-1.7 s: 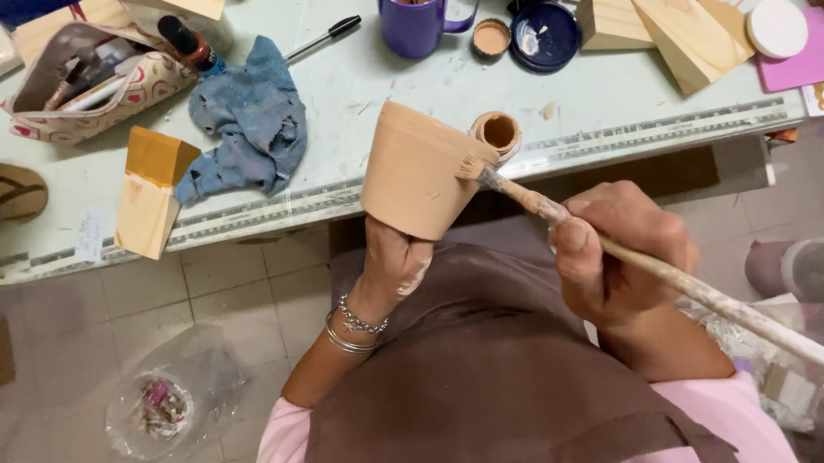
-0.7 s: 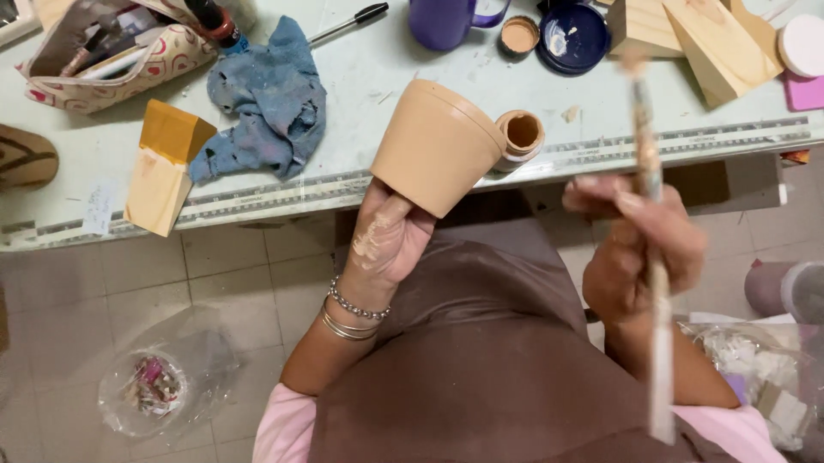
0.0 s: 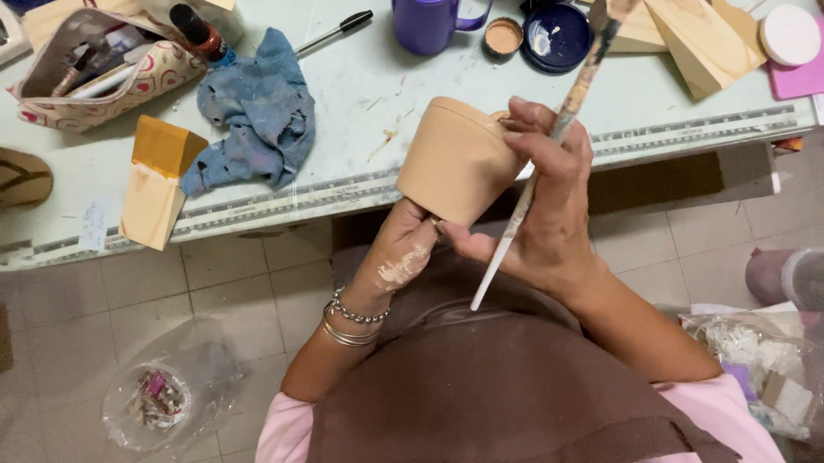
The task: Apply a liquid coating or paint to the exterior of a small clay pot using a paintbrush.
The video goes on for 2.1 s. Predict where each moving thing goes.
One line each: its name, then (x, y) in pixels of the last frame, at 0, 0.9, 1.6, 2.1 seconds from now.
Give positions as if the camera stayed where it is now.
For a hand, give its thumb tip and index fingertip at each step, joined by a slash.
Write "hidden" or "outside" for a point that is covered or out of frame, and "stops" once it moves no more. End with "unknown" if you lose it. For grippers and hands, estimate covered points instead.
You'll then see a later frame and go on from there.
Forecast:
small tan clay pot: (460, 159) (446, 167) (444, 168) (438, 162)
long white-handled paintbrush: (550, 148) (639, 256) (650, 265) (641, 279)
left hand: (433, 197)/(431, 161) (428, 207)/(425, 166) (429, 205)/(424, 161) (420, 198)/(410, 161)
right hand: (445, 219)/(516, 139) (581, 228)/(581, 214) (603, 237)/(604, 217) (610, 248)/(624, 235)

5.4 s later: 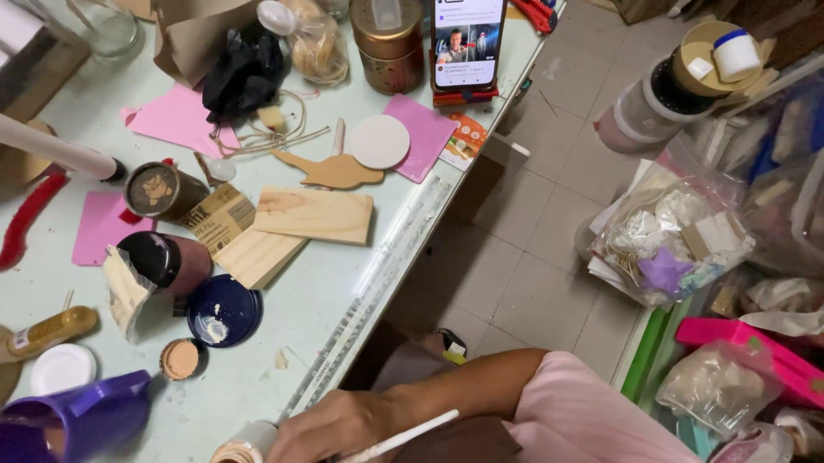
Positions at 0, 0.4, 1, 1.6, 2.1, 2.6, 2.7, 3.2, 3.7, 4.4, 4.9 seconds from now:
long white-handled paintbrush: (380, 448) outside outside outside outside outside outside outside outside outside outside

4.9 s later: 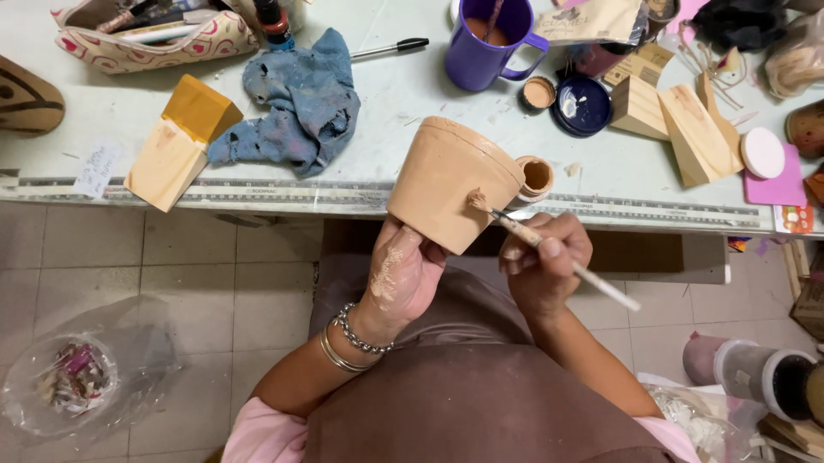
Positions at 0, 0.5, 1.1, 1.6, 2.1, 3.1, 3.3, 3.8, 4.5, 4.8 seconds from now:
long white-handled paintbrush: (551, 250) (553, 286) (523, 278) (556, 285) (637, 309) (642, 336) (633, 351) (620, 347) (659, 339) (657, 343)
left hand: (424, 207)/(430, 188) (427, 207)/(435, 187) (423, 207)/(429, 195) (418, 205)/(424, 195) (426, 207)/(430, 192) (432, 213)/(437, 196) (434, 214)/(439, 195) (435, 217)/(439, 196) (448, 223)/(452, 198) (449, 224)/(454, 200)
right hand: (549, 241)/(533, 244) (525, 263)/(538, 256) (497, 264)/(499, 264) (528, 260)/(525, 261) (563, 276)/(560, 262) (558, 284)/(563, 276) (545, 294)/(550, 282) (535, 310)/(536, 291) (565, 272)/(570, 259) (564, 282)/(571, 274)

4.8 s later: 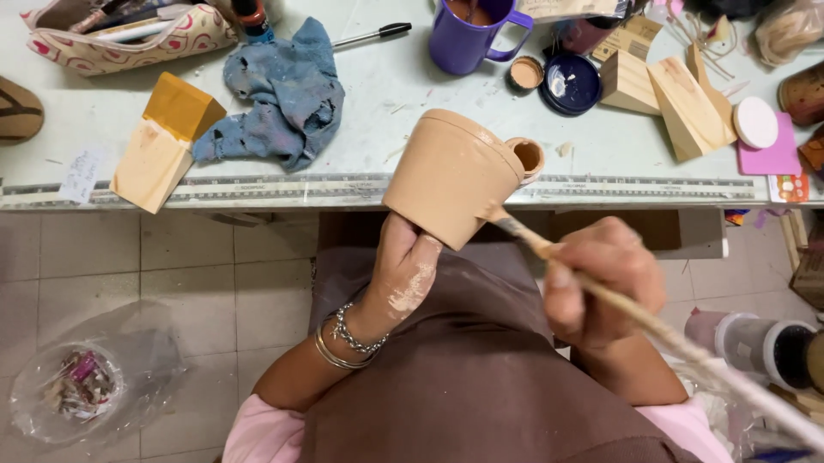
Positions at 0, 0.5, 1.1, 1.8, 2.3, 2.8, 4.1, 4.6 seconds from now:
long white-handled paintbrush: (648, 322) (641, 319) (671, 283) (701, 202) (614, 131) (592, 127) (634, 339) (636, 337)
left hand: (438, 213)/(441, 188) (438, 216)/(442, 189) (440, 222)/(445, 190) (433, 211)/(440, 177) (430, 195)/(438, 159) (421, 190)/(430, 156) (427, 207)/(426, 165) (424, 202)/(427, 163)
right hand: (553, 265)/(560, 256) (562, 266)/(561, 262) (594, 237)/(598, 218) (648, 169)/(644, 170) (549, 144)/(554, 143) (550, 138)/(550, 143) (603, 297)/(590, 275) (601, 290)/(590, 278)

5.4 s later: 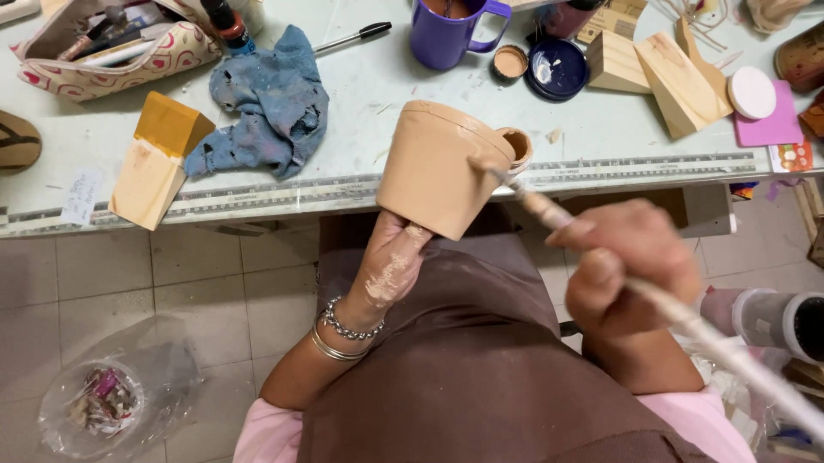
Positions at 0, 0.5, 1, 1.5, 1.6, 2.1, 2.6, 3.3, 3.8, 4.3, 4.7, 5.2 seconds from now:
small tan clay pot: (443, 167) (441, 165) (418, 155) (421, 154) (418, 152) (424, 156) (431, 161) (405, 154) (412, 156) (420, 157) (426, 162) (427, 164)
long white-handled paintbrush: (646, 293) (675, 235) (567, 124) (575, 120) (601, 131) (607, 316) (591, 319) (515, 331) (553, 331) (593, 330) (598, 325) (606, 322)
left hand: (419, 213)/(421, 165) (418, 213)/(422, 160) (385, 184)/(395, 158) (388, 186)/(399, 158) (390, 189)/(399, 162) (414, 205)/(412, 171) (424, 206)/(428, 179) (397, 195)/(402, 172) (388, 191)/(389, 174) (392, 191)/(389, 163) (403, 201)/(391, 166) (415, 211)/(403, 174)
right hand: (602, 256)/(594, 243) (687, 228)/(662, 229) (531, 128)/(536, 135) (535, 129)/(538, 134) (555, 132)/(556, 136) (562, 288)/(555, 270) (547, 298)/(540, 280) (489, 321)/(484, 309) (521, 317)/(517, 298) (553, 308)/(540, 284) (566, 295)/(569, 299) (568, 297)/(566, 291)

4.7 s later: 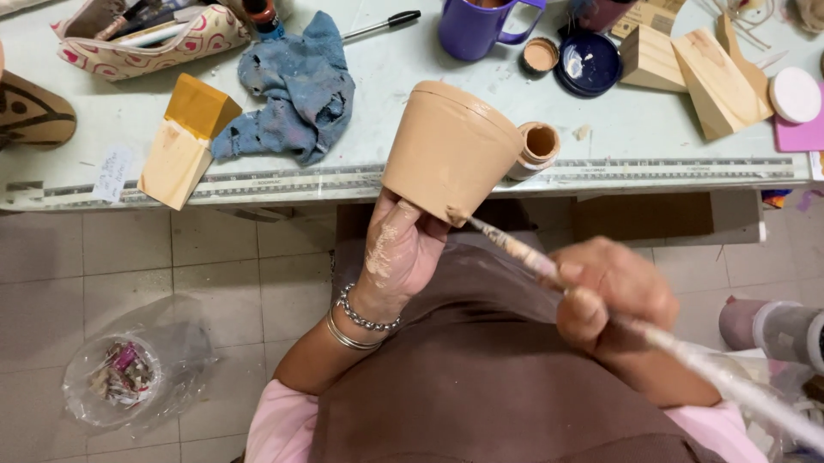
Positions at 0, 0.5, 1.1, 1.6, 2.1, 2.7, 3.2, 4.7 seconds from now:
small tan clay pot: (451, 152) (452, 154) (455, 156) (463, 159) (465, 158) (467, 162) (465, 160) (434, 144)
long white-handled paintbrush: (624, 323) (634, 320) (615, 330) (658, 299) (653, 305) (663, 290) (639, 320) (671, 180)
left hand: (425, 191)/(414, 155) (437, 201)/(427, 163) (453, 209)/(446, 174) (465, 212)/(462, 183) (471, 221)/(471, 197) (473, 226)/(475, 207) (461, 224)/(462, 210) (419, 175)/(419, 138)
right hand: (592, 291)/(594, 295) (595, 293)/(592, 287) (581, 301)/(567, 276) (614, 270)/(599, 267) (625, 283)/(599, 275) (642, 255)/(629, 250) (600, 292)/(590, 278) (611, 153)/(606, 158)

